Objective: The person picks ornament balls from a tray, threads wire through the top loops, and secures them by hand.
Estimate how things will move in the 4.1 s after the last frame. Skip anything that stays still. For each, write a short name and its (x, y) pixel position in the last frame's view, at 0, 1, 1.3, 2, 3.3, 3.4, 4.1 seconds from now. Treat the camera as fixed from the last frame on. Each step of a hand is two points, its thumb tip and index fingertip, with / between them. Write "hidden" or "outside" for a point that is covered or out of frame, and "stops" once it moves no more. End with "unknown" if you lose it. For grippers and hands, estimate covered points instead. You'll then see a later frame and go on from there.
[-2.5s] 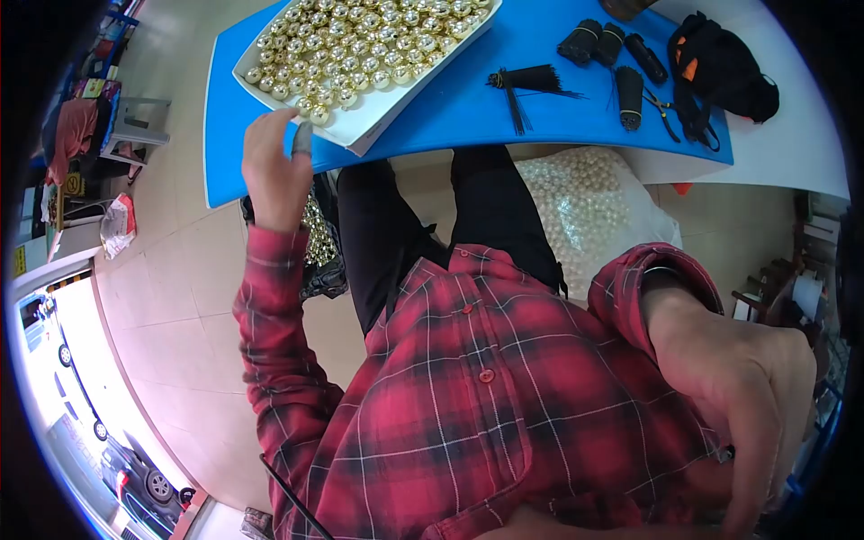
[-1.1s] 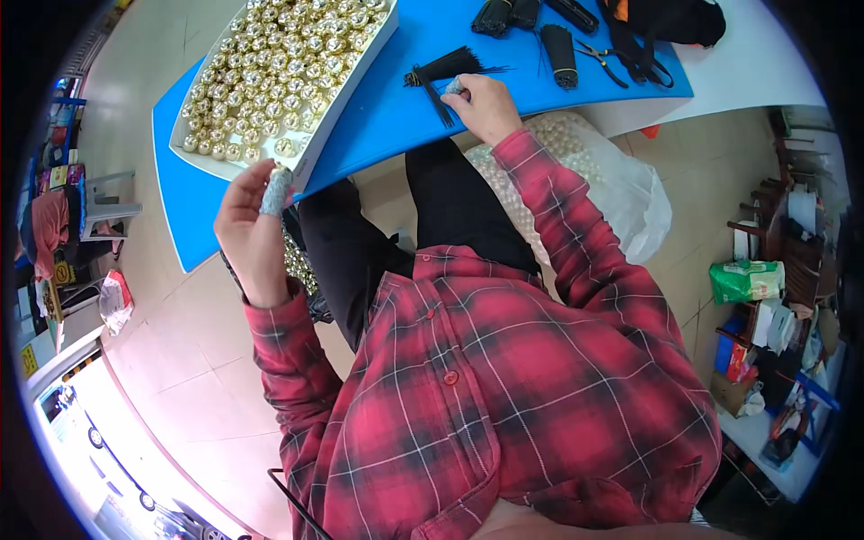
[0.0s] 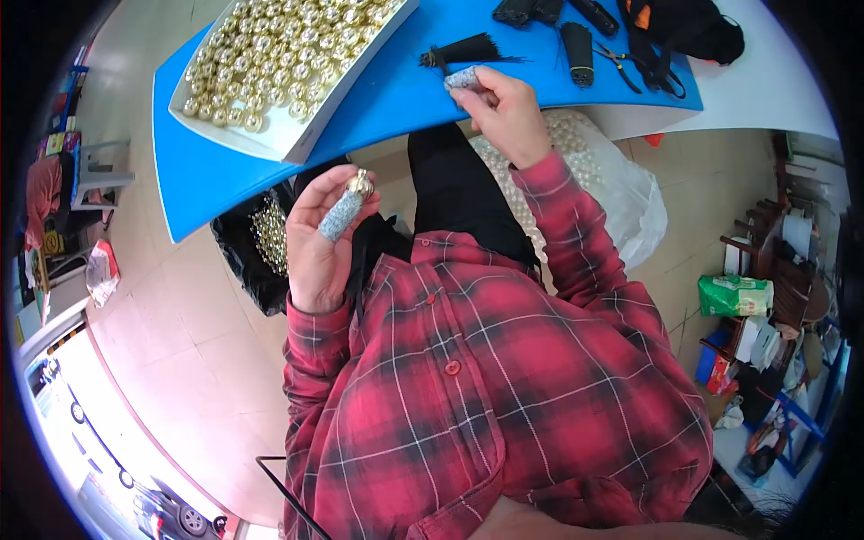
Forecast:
gold ornament ball: (360, 186) (372, 201) (371, 200) (369, 202) (367, 201) stops
left hand: (349, 198)/(348, 167) (360, 213)/(361, 179) (359, 213)/(357, 181) (360, 214)/(360, 186) stops
right hand: (460, 96)/(461, 97) (405, 197)/(419, 194) (409, 192)/(411, 189) (417, 182)/(409, 191) (400, 194)/(397, 197) (399, 195)/(396, 198) (383, 194)/(383, 202)

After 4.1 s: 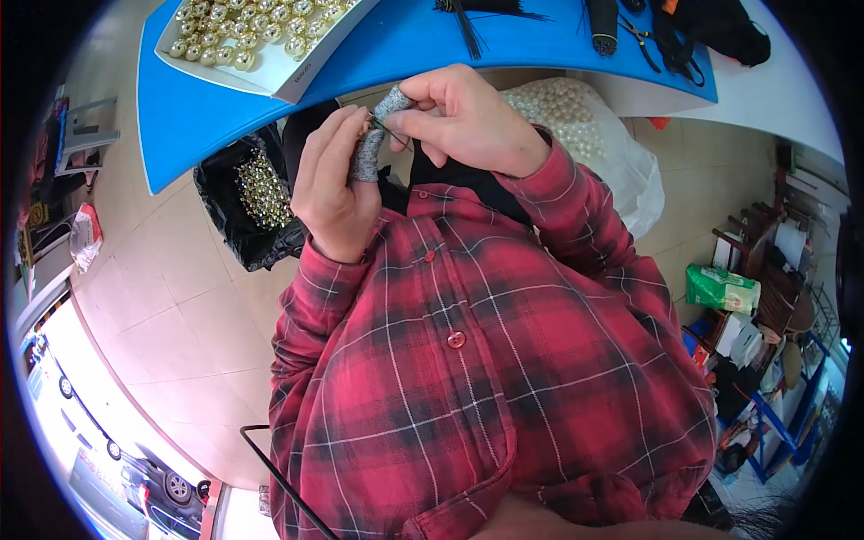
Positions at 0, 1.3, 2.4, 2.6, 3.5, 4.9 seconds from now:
gold ornament ball: (367, 128) (364, 134) (356, 138) (358, 137) (341, 140) (368, 165)
thin black wire: (379, 124) (378, 121) (385, 119) (385, 121) (362, 138) (365, 144)
left hand: (369, 147)/(361, 112) (366, 153)/(367, 112) (362, 144)/(350, 118) (359, 144)/(351, 118) (354, 148)/(335, 120) (350, 139)/(369, 121)
right hand: (393, 126)/(391, 136) (397, 135)/(391, 137) (412, 130)/(411, 116) (405, 125)/(408, 115) (384, 149)/(391, 145) (395, 139)/(397, 137)

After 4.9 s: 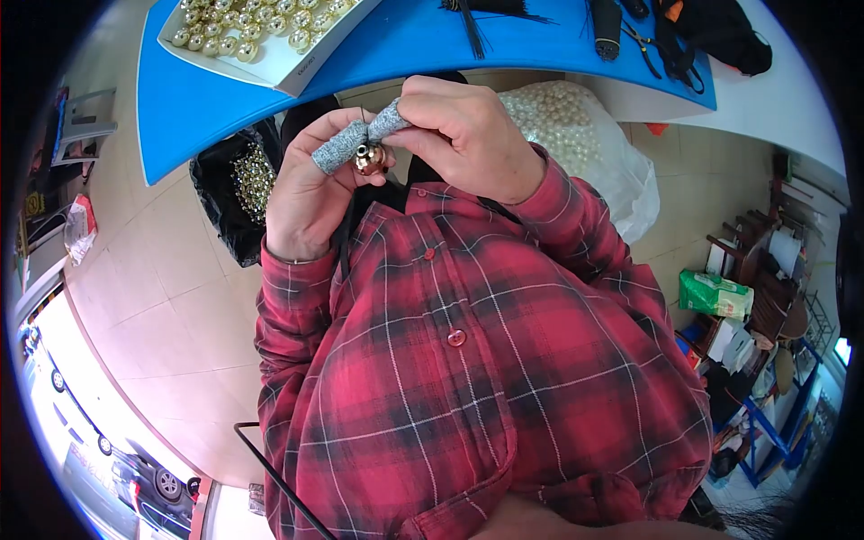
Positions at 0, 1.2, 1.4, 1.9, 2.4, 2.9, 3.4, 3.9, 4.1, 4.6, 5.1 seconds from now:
gold ornament ball: (370, 159) (374, 159) (374, 155) (371, 148) (361, 145) (368, 141) (369, 142) (372, 146) (375, 148) (377, 150) (376, 141)
thin black wire: (367, 138) (358, 137) (354, 136) (353, 134) (360, 131) (381, 134) (384, 135) (386, 140) (382, 137) (374, 131) (382, 104)
left hand: (353, 133)/(372, 116) (359, 158)/(361, 131) (360, 160)/(359, 133) (360, 154)/(355, 133) (352, 150)/(348, 125) (357, 155)/(348, 122) (368, 161)/(358, 124) (367, 165)/(353, 128) (368, 167)/(356, 131) (368, 163)/(356, 131) (372, 159)/(357, 131)
right hand: (398, 134)/(400, 132) (399, 139)/(404, 138) (400, 136)/(404, 136) (402, 141)/(408, 139) (400, 142)/(406, 138) (393, 148)/(400, 132) (396, 143)/(405, 123) (396, 146)/(389, 125) (393, 146)/(386, 126) (387, 134)/(398, 122) (384, 120)/(398, 119)

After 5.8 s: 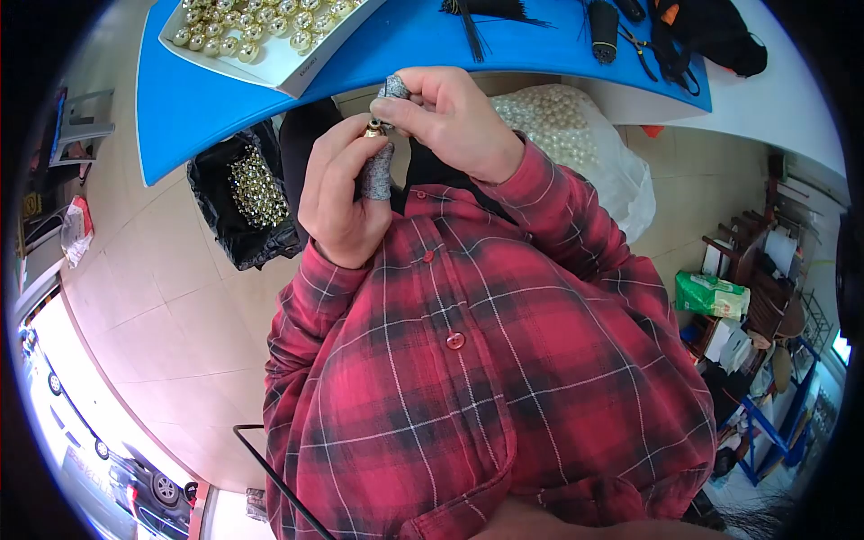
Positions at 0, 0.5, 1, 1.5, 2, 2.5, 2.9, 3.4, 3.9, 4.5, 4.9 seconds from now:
left hand: (376, 156)/(377, 132) (368, 152)/(351, 123) (373, 153)/(354, 124) (361, 147)/(377, 116) (381, 156)/(381, 117) (376, 155)/(379, 115) (375, 150)/(366, 113) (374, 148)/(368, 114) (384, 149)/(374, 114) (377, 162)/(374, 115) (371, 168)/(378, 125)
right hand: (379, 110)/(385, 121) (408, 111)/(414, 101) (402, 121)/(411, 114) (411, 116)/(415, 119) (406, 119)/(411, 116) (399, 117)/(405, 128) (417, 109)/(410, 104) (414, 122)/(432, 107) (412, 116)/(426, 111) (399, 109)/(414, 104) (398, 112)/(408, 112)

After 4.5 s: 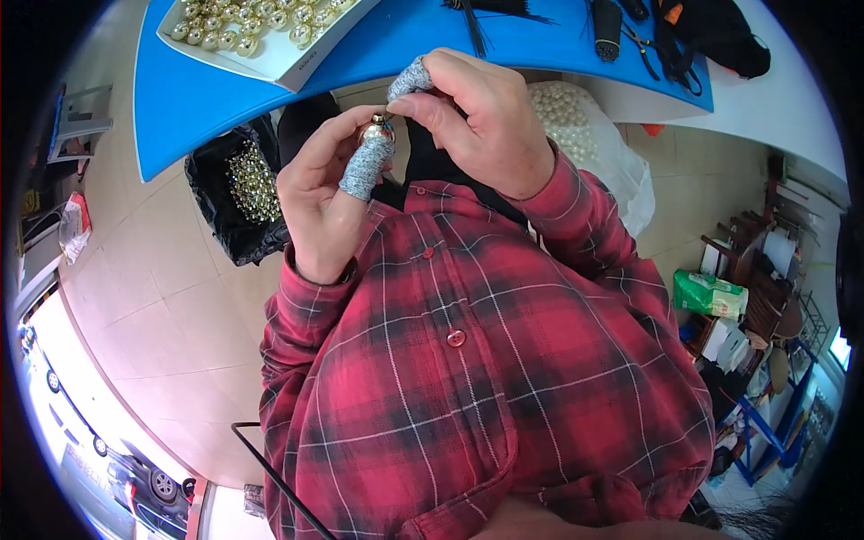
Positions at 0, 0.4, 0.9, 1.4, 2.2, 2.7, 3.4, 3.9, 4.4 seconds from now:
gold ornament ball: (379, 132) (379, 144) (384, 151) hidden hidden hidden hidden hidden hidden
thin black wire: (387, 111) (391, 124) (396, 126) hidden hidden hidden hidden hidden hidden
gold ornament ball: (300, 34) (300, 34) (300, 34) (300, 34) (300, 34) (300, 34) (301, 32) (327, 55) (373, 79)
thin black wire: hidden hidden hidden hidden hidden hidden hidden (458, 28) (404, 63)
left hand: (378, 158)/(375, 110) (371, 164)/(379, 120) (377, 163)/(386, 130) (326, 165)/(327, 141) (222, 193)/(217, 190) (259, 73)/(257, 50) (292, 44)/(306, 31) (309, 60)/(323, 29) (353, 94)/(364, 56)
right hand: (401, 104)/(417, 99) (400, 106)/(410, 106) (401, 106)/(396, 113) (444, 90)/(442, 100) (494, 36)/(495, 26) (504, 16)/(510, 11) (509, 19)/(514, 12) (492, 64)/(497, 60) (456, 92)/(470, 89)

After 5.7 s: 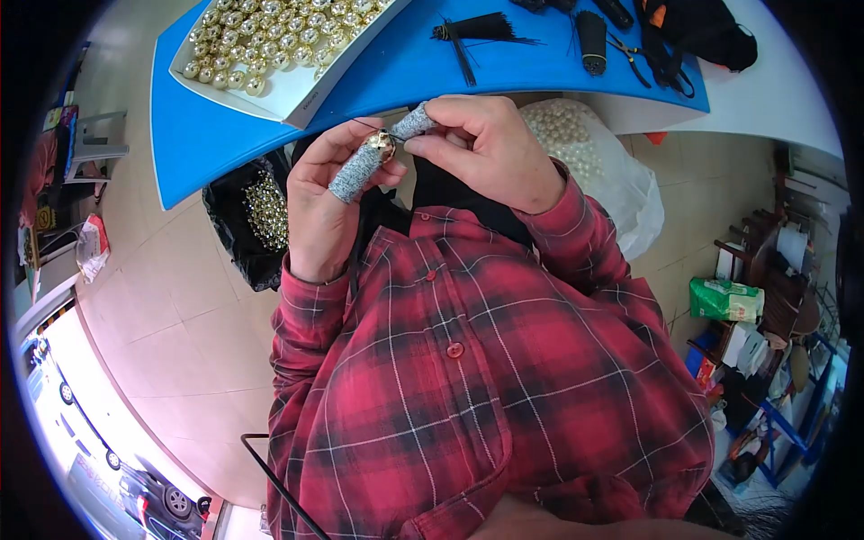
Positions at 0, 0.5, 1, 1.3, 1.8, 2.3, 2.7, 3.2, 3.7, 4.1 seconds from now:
thin black wire: (379, 130) (378, 136) (381, 139) (381, 139) (373, 136) (367, 132) (363, 136) (373, 141) (382, 145) (390, 149)
right hand: (423, 145)/(425, 143) (427, 134)/(422, 149) (425, 134)/(419, 150) (421, 143)/(411, 149) (416, 152)/(408, 150) (409, 154)/(403, 156) (405, 150)/(406, 163) (389, 148)/(401, 162) (406, 160)/(405, 159) (408, 165)/(415, 162)

